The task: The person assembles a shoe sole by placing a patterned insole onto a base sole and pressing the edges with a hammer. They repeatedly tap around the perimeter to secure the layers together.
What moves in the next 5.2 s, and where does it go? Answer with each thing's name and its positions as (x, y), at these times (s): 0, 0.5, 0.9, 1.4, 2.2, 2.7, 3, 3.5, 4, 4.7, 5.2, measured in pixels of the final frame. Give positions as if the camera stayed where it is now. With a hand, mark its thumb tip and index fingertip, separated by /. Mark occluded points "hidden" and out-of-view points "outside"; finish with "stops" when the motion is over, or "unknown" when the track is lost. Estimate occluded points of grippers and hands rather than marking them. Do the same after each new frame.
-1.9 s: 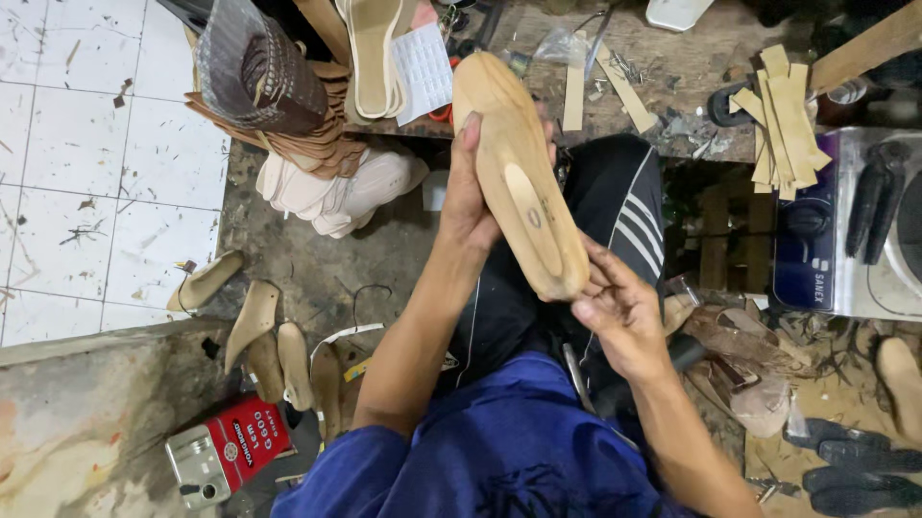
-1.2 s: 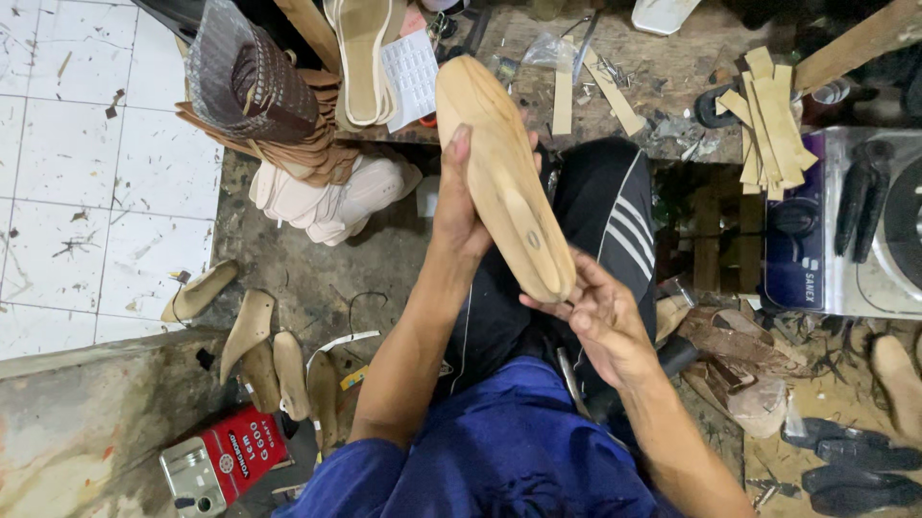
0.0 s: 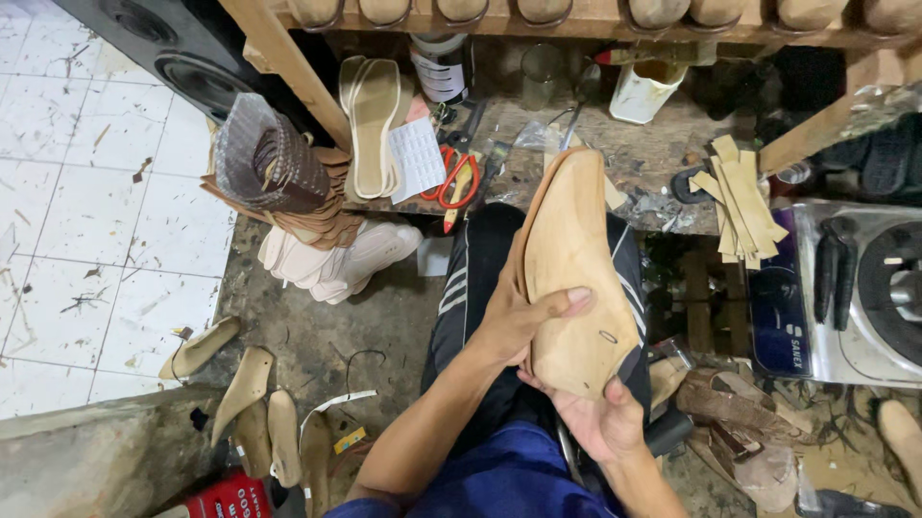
wooden shoe last with insole: (573, 276) (579, 253) (575, 246) (574, 239) (582, 236) (579, 235) (577, 237) stops
black-handled cobbler's hammer: (648, 443) (648, 443) (648, 443) (648, 443) (648, 443) (648, 443) (648, 443) (648, 443) (648, 443) (648, 443) (602, 354)
left hand: (582, 302)/(556, 217) (610, 284)/(652, 254) (557, 208)/(577, 175) (525, 267)/(520, 215) (527, 266)/(522, 213) (526, 266)/(520, 212) (526, 267)/(521, 213) (518, 270)/(517, 219) stops
right hand: (613, 386)/(568, 328) (643, 310)/(653, 287) (603, 318)/(546, 261) (605, 302)/(560, 252) (612, 155)/(615, 142) (630, 139)/(633, 135) (635, 129)/(630, 117) (521, 214)/(524, 209) (514, 217)/(519, 208) (551, 269)/(557, 245) (607, 388)/(609, 343)

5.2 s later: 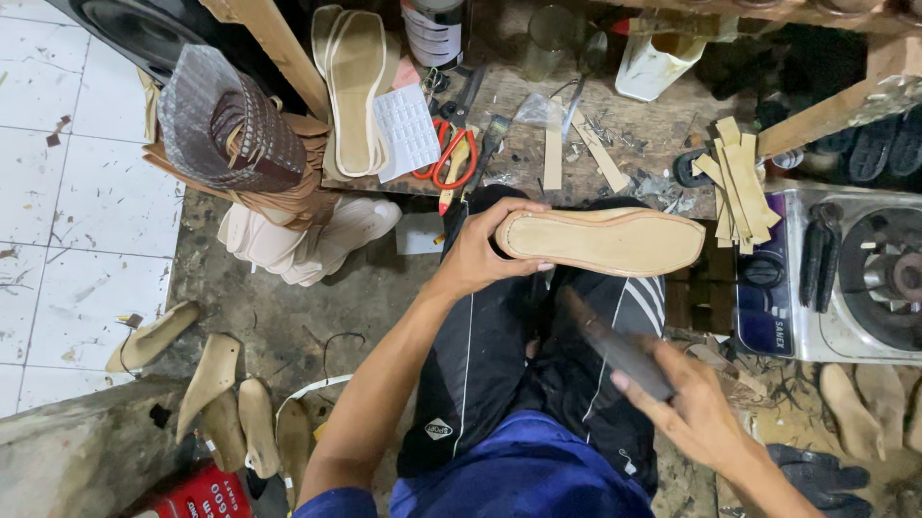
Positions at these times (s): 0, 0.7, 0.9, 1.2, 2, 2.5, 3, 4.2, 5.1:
wooden shoe last with insole: (601, 242) (602, 238) (601, 240) (605, 240) (654, 280) (620, 337) (615, 406) (579, 256) (565, 264)
black-handled cobbler's hammer: (622, 353) (607, 259) (642, 264) (601, 257) hidden hidden (610, 452) stops
left hand: (537, 266)/(540, 210) (541, 266)/(537, 210) (541, 263)/(536, 208) (542, 267)/(537, 211) (702, 326)/(692, 219) (665, 371)/(674, 239) (618, 412)/(640, 315) (472, 281)/(463, 259) (463, 283)/(460, 261)
right hand: (626, 385)/(626, 339) (592, 282)/(597, 269) (608, 273)/(611, 254) (591, 292)/(599, 278) (606, 400)/(670, 339) (561, 436)/(659, 389) (674, 395)/(687, 301) (666, 258)/(700, 239) (637, 306)/(683, 278)

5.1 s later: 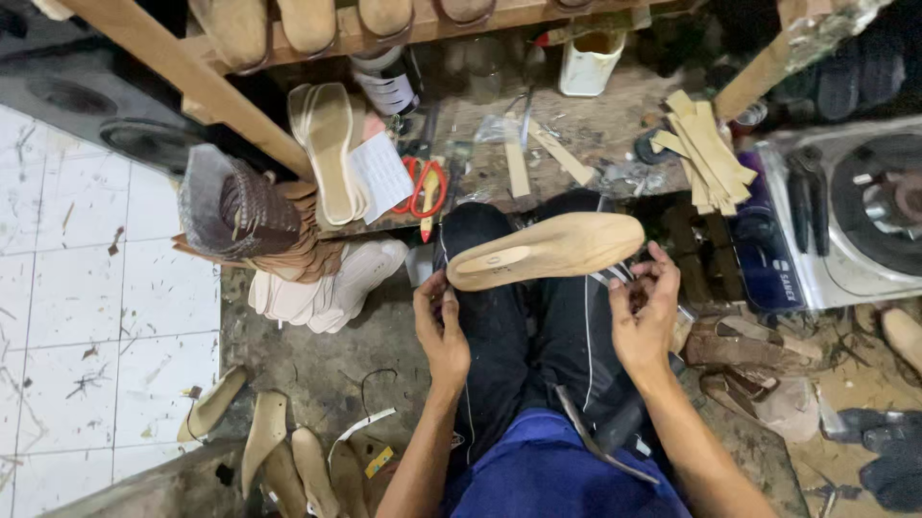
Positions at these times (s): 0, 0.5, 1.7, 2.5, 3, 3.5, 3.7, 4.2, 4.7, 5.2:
beige patterned shoe upper: (749, 347) (749, 347) (774, 377) (834, 401) (834, 374) (785, 308) (711, 273) (626, 253) (560, 235) (552, 234)
pale pink mesh-lined shoe upper: (764, 406) (764, 406) (762, 435) (768, 439) (746, 422) (789, 418) (731, 392) stops
left hand: (447, 294)/(442, 275) (453, 311)/(431, 283) (459, 302)/(443, 277) (781, 427)/(807, 407) (752, 423)/(759, 407) (650, 363)/(651, 354) (569, 341)/(569, 333) (506, 328)/(498, 315) (437, 318)/(427, 312) (431, 308)/(422, 303)
right hand: (617, 282)/(653, 246) (669, 355)/(677, 338) (745, 367)/(757, 362) (783, 449)/(901, 465) (757, 420)/outside (818, 432)/(854, 428) (858, 411)/(866, 392) (781, 280)/(758, 249) (643, 267)/(677, 222) (718, 247)/(714, 255)

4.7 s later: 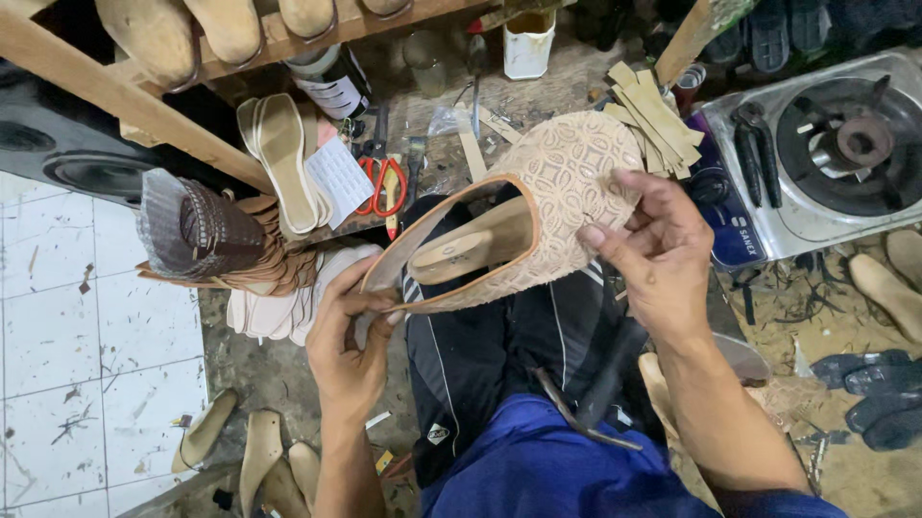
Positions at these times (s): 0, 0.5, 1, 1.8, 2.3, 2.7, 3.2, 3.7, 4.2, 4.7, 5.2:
wooden shoe last with insole: (487, 242) (487, 242) (487, 242) (487, 242) (496, 242) (502, 250) (501, 249) (523, 271) (541, 274) stops
beige patterned shoe upper: (516, 216) (506, 213) (525, 223) (513, 187) (503, 229) (512, 232) (512, 233) (527, 258) stops
left hand: (397, 308)/(384, 302) (391, 299)/(380, 295) (398, 290)/(394, 282) (398, 263)/(383, 228) (409, 280)/(397, 254) (422, 287)/(413, 267) (434, 285)/(422, 261) (437, 309)/(431, 284) (457, 320)/(446, 289) (463, 323)/(449, 289) (462, 326)/(449, 293)
right hand: (585, 232)/(610, 185) (657, 206)/(655, 215) (655, 202)/(640, 192) (632, 137)/(629, 154) (589, 195)/(601, 199) (594, 204)/(606, 209) (598, 201)/(598, 204) (625, 237)/(627, 236) (630, 230)/(635, 231) stops

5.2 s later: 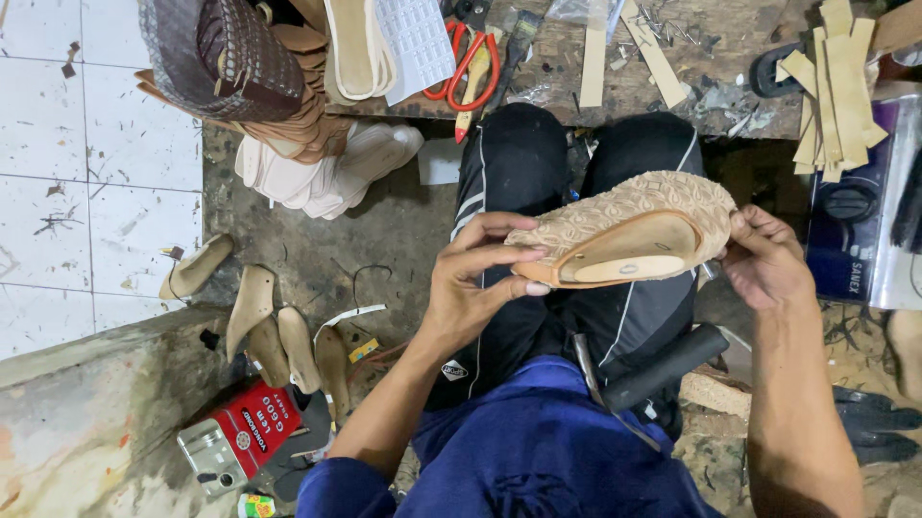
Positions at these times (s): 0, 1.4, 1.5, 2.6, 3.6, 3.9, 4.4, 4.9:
wooden shoe last with insole: (627, 245) (616, 237) (615, 239) (606, 236) (527, 253) (428, 289) (423, 287) (468, 257)
beige patterned shoe upper: (627, 230) (620, 228) (619, 230) (611, 230) (543, 244) (432, 283) (427, 282) (471, 265)
left hand: (543, 292)/(543, 251) (524, 278)/(523, 240) (518, 276)/(518, 237) (501, 257)/(498, 225) (540, 273)/(524, 218) (393, 280)/(344, 235) (381, 284)/(343, 242) (439, 287)/(396, 230)
right hand: (737, 219)/(734, 224) (734, 225)/(733, 227) (727, 226)/(726, 226) (713, 230)/(716, 232) (770, 231)/(724, 234) (597, 169)/(575, 170) (492, 166)/(486, 154) (752, 187)/(756, 170)

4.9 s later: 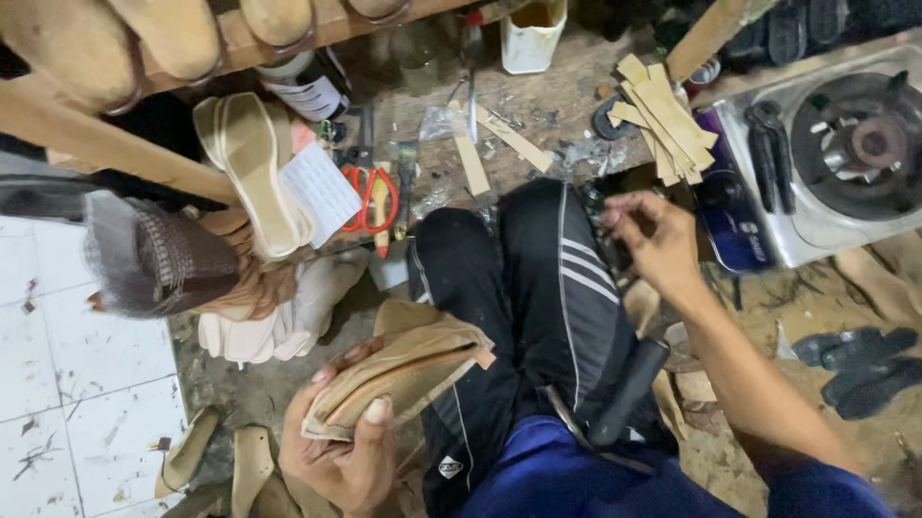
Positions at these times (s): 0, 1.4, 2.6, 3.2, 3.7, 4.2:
wooden shoe last with insole: (396, 371) (496, 213) (540, 277) (532, 232) (533, 262) (531, 322)
beige patterned shoe upper: (401, 377) (501, 206) (571, 268) (539, 222) (536, 247) (534, 317)
black metal pincers: (771, 157) hidden (633, 308) (566, 269) (549, 277) (635, 321)
left hand: (377, 408)/(326, 372) (489, 188)/(458, 132) (571, 285)/(580, 244) (527, 244)/(527, 190) (526, 231)/(537, 185) (502, 235)/(481, 183)
right hand: (622, 217)/(620, 203) outside (633, 361)/(652, 303) (558, 302)/(577, 286) (551, 320)/(572, 297) (618, 321)/(618, 314)

